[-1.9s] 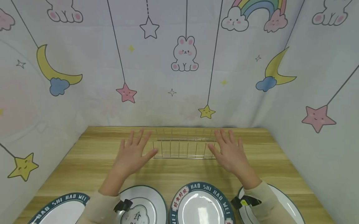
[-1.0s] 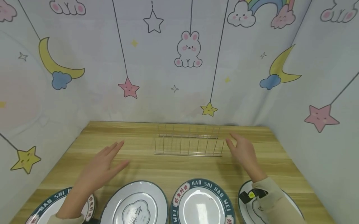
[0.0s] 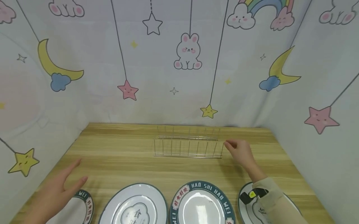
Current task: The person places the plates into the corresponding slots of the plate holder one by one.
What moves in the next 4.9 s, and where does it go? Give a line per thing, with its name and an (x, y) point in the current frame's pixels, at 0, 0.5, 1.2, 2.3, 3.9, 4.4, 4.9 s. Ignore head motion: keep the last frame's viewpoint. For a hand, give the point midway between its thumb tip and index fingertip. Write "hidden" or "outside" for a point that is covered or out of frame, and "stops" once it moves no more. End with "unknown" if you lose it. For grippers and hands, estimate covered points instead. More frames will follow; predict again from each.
small plate with teal lettered rim: (64, 215) (64, 215) (64, 215) hidden hidden hidden (78, 179)
left hand: (84, 165) (68, 173) (64, 190) unknown

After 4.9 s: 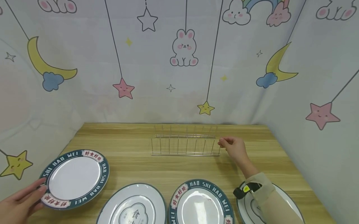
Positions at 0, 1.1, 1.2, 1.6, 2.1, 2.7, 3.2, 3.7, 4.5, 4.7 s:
small plate with teal lettered rim: (75, 179) (108, 151) (111, 149) (118, 141) (128, 136) (134, 132) (137, 131) (140, 127) (145, 125) (146, 125)
left hand: (43, 183) (84, 151) (88, 149) (96, 141) (108, 135) (115, 131) (119, 129) (124, 125) (131, 121) (132, 121)

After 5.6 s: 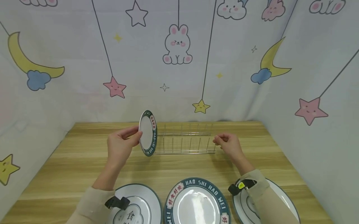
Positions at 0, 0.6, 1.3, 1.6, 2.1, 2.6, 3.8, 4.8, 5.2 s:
left hand: (139, 129) (140, 131) (140, 132) (137, 132) (134, 135) (128, 142) (115, 166) (112, 183) (114, 190)

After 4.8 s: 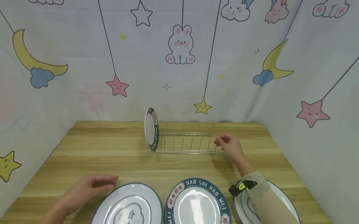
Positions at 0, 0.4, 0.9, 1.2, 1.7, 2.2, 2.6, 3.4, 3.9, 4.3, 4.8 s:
white plate with cloud emblem: (129, 215) (129, 215) (128, 215) (124, 214) (123, 214) (125, 207) (126, 198) (126, 178) (128, 166) (130, 158) (132, 149)
left hand: (114, 181) (115, 188) (116, 193) (114, 193) (110, 194) (107, 188) (105, 182) (98, 167) (97, 160) (98, 154) (100, 148)

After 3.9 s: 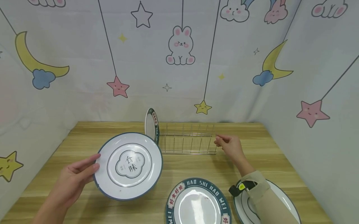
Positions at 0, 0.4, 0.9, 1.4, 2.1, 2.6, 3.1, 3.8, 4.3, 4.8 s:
white plate with cloud emblem: (129, 166) (131, 158) (133, 149) (135, 141) (139, 130) (140, 126) (142, 123) (143, 121) stops
left hand: (98, 160) (99, 155) (101, 148) (106, 141) (111, 130) (115, 126) (119, 121) (121, 115) (122, 111) (128, 106)

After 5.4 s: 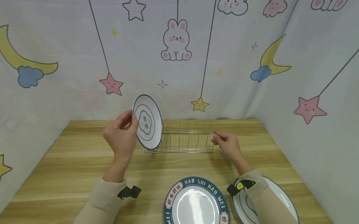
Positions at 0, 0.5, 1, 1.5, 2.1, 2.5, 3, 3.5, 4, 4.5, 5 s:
white plate with cloud emblem: (146, 122) (149, 123) (154, 131) (154, 131) (156, 126) stops
left hand: (132, 112) (136, 115) (145, 121) (145, 122) (149, 127) (149, 128) (148, 131) (153, 139) (160, 150) (162, 155) (163, 160)

